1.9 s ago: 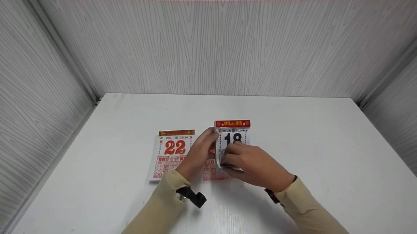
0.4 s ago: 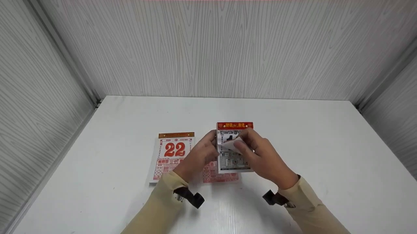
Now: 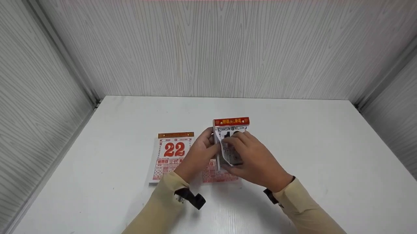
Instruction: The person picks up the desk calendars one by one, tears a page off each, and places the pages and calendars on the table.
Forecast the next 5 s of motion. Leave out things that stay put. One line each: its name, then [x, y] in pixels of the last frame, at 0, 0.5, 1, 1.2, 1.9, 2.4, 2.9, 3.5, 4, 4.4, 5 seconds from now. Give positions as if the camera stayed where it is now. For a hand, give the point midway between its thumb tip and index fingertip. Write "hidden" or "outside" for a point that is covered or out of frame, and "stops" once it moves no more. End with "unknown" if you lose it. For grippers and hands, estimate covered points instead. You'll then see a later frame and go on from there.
small black-print tear-off calendar with red header: [233, 143] [231, 141] [232, 141] [231, 142] [235, 145] [235, 146] [236, 148] stops
calendar page with black number 18: [231, 146] [232, 138] [233, 137] [233, 137] [233, 141] [233, 140] [233, 140] [233, 140] [233, 139] [236, 138] [241, 136]
right hand: [221, 149] [226, 140] [231, 138] [234, 137] [226, 144] [227, 144] [229, 143] [228, 143] [232, 133] [233, 128] [236, 124]

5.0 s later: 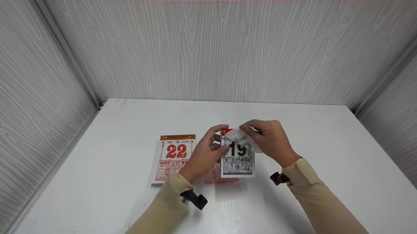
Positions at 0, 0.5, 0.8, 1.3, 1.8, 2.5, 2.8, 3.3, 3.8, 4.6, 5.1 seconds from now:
small black-print tear-off calendar with red header: [238, 153] [239, 153] [240, 153] [237, 153] [239, 153] [240, 155] [236, 153] [236, 154] [240, 153] [265, 160] [261, 161]
calendar page with black number 18: [242, 138] [246, 139] [246, 139] [247, 138] [248, 137] [250, 139] [252, 136] [274, 130] [290, 131] [281, 135] [279, 135]
left hand: [226, 132] [227, 132] [228, 133] [226, 133] [228, 134] [228, 134] [225, 133] [224, 134] [229, 134] [253, 144] [250, 152]
right hand: [238, 126] [240, 125] [242, 125] [242, 124] [242, 122] [244, 124] [250, 120] [274, 114] [292, 117] [282, 118] [280, 119]

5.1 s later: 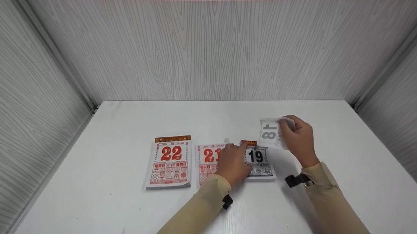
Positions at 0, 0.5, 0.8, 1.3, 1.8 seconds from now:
small black-print tear-off calendar with red header: [257, 161] [256, 161] [252, 159] [249, 157] [248, 157]
calendar page with black number 18: [275, 133] [275, 133] [273, 134] [280, 140] [273, 146]
left hand: [246, 152] [266, 167] [260, 166] [256, 166] [255, 165]
right hand: [275, 117] [276, 117] [273, 119] [277, 122] [269, 141]

